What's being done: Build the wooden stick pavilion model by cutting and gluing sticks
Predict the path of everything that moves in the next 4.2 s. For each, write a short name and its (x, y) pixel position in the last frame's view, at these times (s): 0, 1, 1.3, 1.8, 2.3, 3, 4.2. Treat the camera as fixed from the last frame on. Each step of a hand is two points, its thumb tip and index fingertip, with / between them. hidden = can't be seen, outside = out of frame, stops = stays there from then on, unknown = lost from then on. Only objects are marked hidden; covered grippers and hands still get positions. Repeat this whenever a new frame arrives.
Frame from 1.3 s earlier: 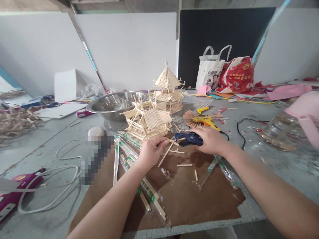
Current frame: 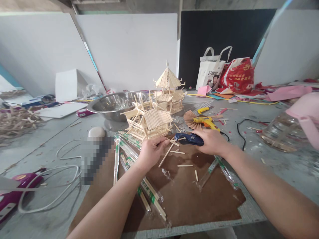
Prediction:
dark blue glue gun: (191, 139) (192, 131) (191, 134) (190, 139) (189, 141) stops
short wooden stick: (173, 142) (172, 142) (156, 127) (146, 127) stops
left hand: (168, 141)/(169, 145) (166, 140)/(165, 144) (159, 134)/(158, 138) (153, 132)/(151, 136) stops

